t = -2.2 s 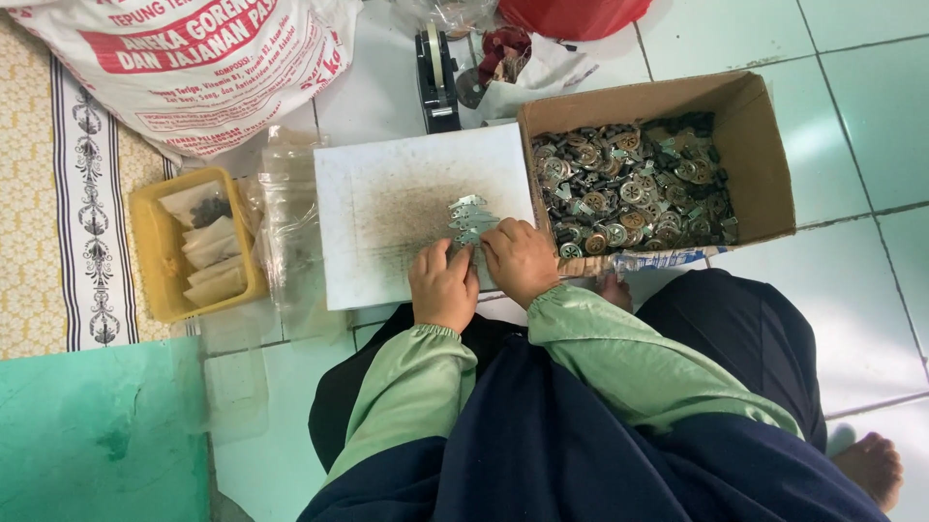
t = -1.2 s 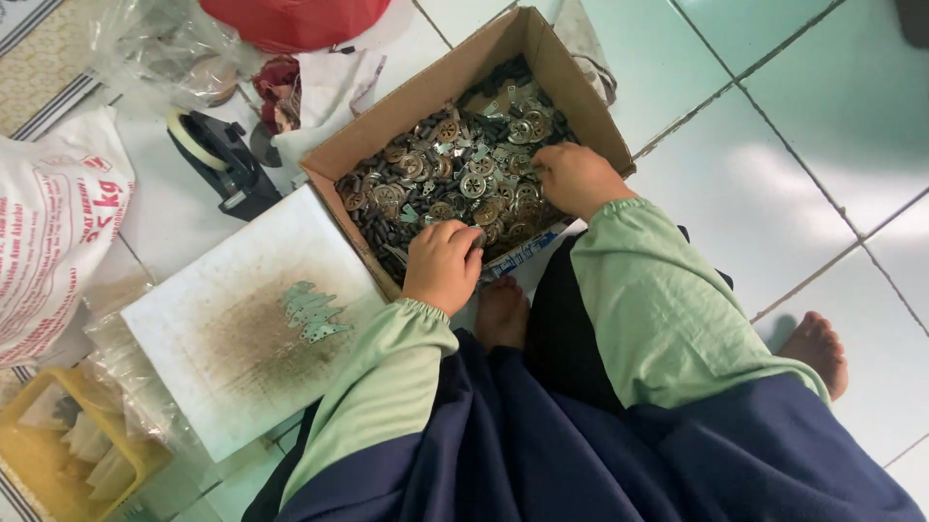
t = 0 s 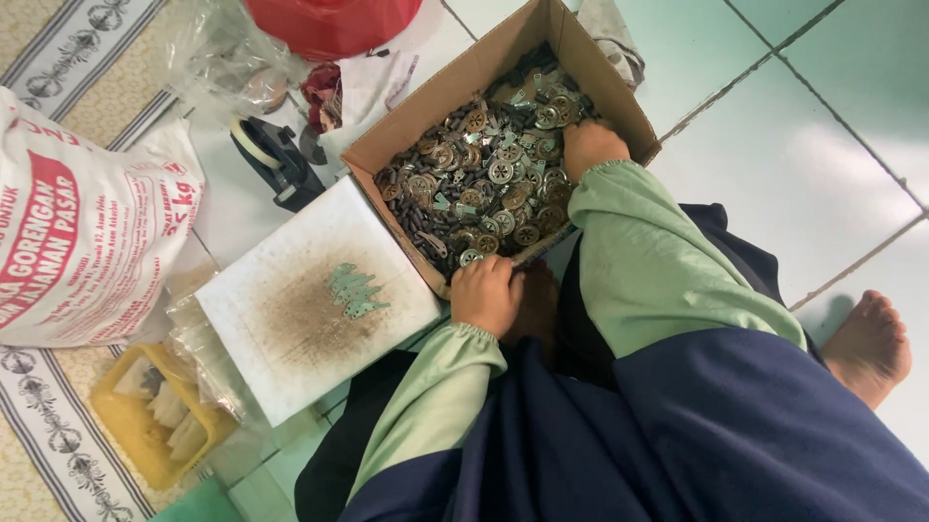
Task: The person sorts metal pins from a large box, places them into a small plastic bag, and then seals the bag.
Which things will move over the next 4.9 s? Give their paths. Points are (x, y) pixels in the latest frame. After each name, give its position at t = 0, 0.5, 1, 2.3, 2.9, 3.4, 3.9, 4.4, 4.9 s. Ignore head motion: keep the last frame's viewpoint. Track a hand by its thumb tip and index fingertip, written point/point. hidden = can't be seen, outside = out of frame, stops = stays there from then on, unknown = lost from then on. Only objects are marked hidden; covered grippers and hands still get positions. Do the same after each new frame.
left hand: (521, 281)/(509, 268) (519, 296)/(512, 266) (512, 280)/(506, 263) (352, 340)/(347, 340) (357, 333)/(358, 327) (373, 345)/(374, 337) (493, 335)/(493, 317) (484, 250)/(483, 240) (518, 254)/(515, 236)
right hand: (579, 146)/(579, 145) (577, 169)/(577, 178) (521, 191)/(525, 186) (378, 324)/(366, 327) (367, 316)/(354, 316) (378, 335)/(367, 330) (510, 269)/(501, 253) (585, 171)/(576, 158) (547, 202)/(548, 209)

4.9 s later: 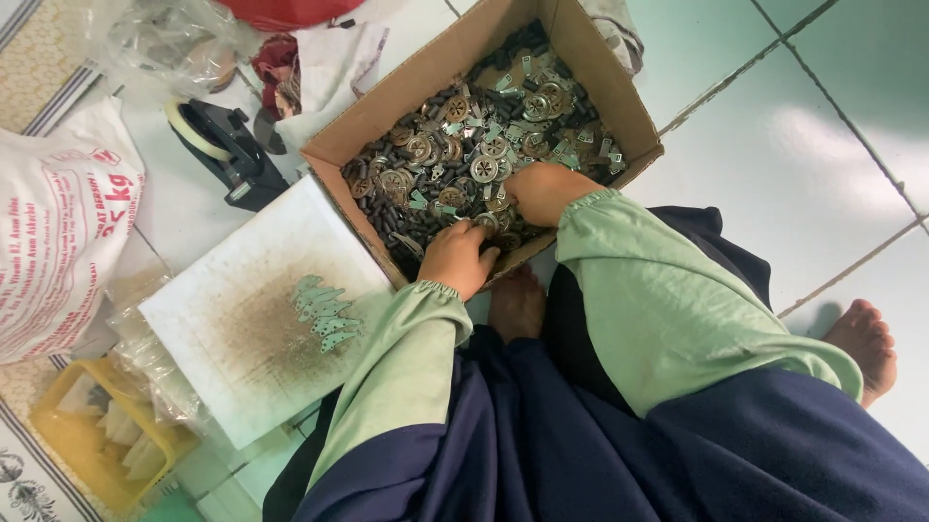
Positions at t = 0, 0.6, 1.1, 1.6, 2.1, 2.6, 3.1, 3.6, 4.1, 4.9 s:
curved flat metal pin: hidden (465, 262) (384, 342) (293, 314) (304, 299) (305, 295) (307, 293) (299, 290) stops
left hand: (495, 249)/(491, 229) (462, 279)/(459, 264) (358, 353)/(365, 335) (276, 337)/(273, 318) (317, 321)/(305, 300) (314, 322)/(309, 299) (311, 324)/(304, 294) (307, 321)/(299, 296) (370, 349)/(368, 328) (502, 329)/(486, 282)
right hand: (523, 194)/(524, 201) (471, 242)/(471, 235) (417, 309)/(412, 308) (335, 288)/(328, 285) (330, 280)/(319, 278) (335, 283)/(323, 279) (337, 280)/(334, 276) (338, 272)/(330, 270) (395, 304)/(377, 303) (508, 230)/(502, 227)

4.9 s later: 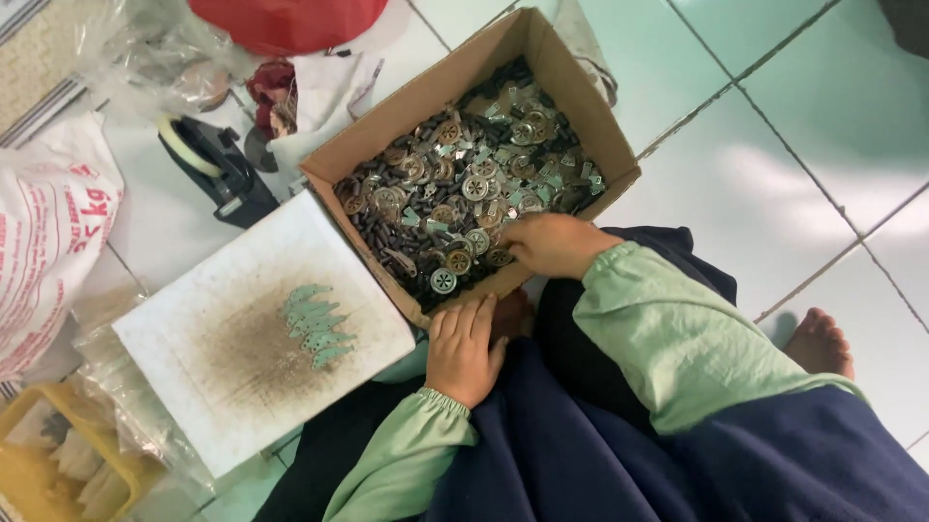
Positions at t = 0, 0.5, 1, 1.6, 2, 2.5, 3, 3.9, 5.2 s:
curved flat metal pin: hidden hidden hidden hidden hidden hidden (495, 237) (351, 276) (325, 273)
left hand: (506, 339)/(495, 292) (500, 299)/(496, 291) (498, 276)/(494, 280) (494, 279)/(492, 283) (494, 279)/(493, 280) (492, 277)/(493, 274) (483, 286)/(485, 269) (245, 350)/(244, 338) (306, 338)/(320, 327)
right hand: (516, 244)/(508, 241) (570, 167)/(565, 152) (525, 194)/(508, 181) (539, 193)/(530, 194) (540, 170)/(526, 169) (524, 211)/(512, 216) (501, 226)/(506, 223) (370, 277)/(359, 273) (336, 276)/(328, 272)

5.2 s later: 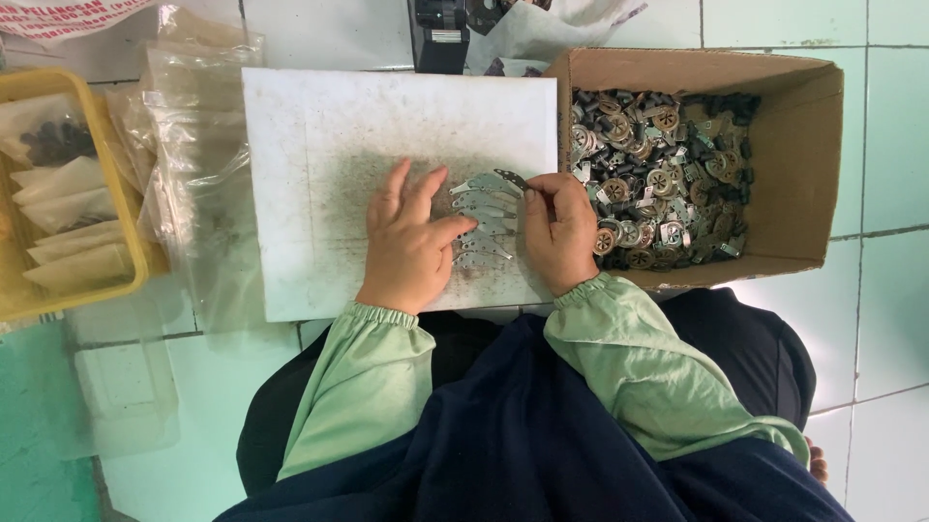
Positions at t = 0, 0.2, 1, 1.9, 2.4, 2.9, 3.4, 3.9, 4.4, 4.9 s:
curved flat metal pin: (512, 180) (510, 180) (494, 227) (453, 229) stops
small clear plastic bag: hidden hidden hidden hidden hidden (156, 325) (142, 240) (179, 395) (482, 497) (650, 365)
left hand: (442, 232)/(470, 232) (442, 233)/(470, 231) (442, 236)/(471, 222) (443, 274)/(457, 260) (470, 375)/(475, 368) (359, 454)/(356, 438) (262, 417)/(184, 420) (264, 437)/(196, 425) (409, 430)/(352, 394) (485, 347)/(485, 337)
right hand: (532, 193)/(529, 184) (532, 193)/(528, 184) (520, 228)/(514, 220) (507, 276)/(480, 269) (483, 349)/(465, 337) (395, 386)/(382, 378) (205, 317)/(188, 311) (241, 385)/(231, 381) (523, 412)/(521, 413) (743, 323)/(748, 320)

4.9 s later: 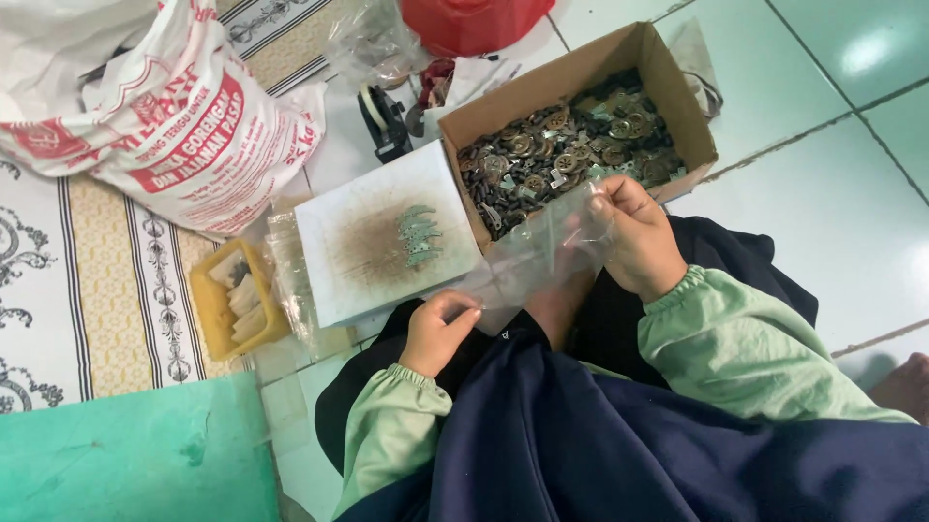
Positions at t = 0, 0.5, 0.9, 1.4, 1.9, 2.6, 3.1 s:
curved flat metal pin: (422, 257) (422, 257) (422, 257) (422, 257) (422, 257) (422, 257) (393, 253)
small clear plastic bag: (534, 255) (511, 263) (508, 292) (506, 310) (489, 348) (415, 318) (393, 312)
left hand: (475, 313)/(472, 306) (429, 301)/(435, 313) (461, 329)/(445, 307) (515, 326)/(510, 325) (521, 378)/(509, 389) (445, 339)/(441, 342) (431, 329)/(430, 331)
right hand: (586, 200)/(590, 197) (593, 204)/(592, 205) (555, 251)/(552, 247) (522, 298)/(513, 286) (511, 323)/(499, 313) (436, 250)/(437, 239) (429, 251)/(428, 238)

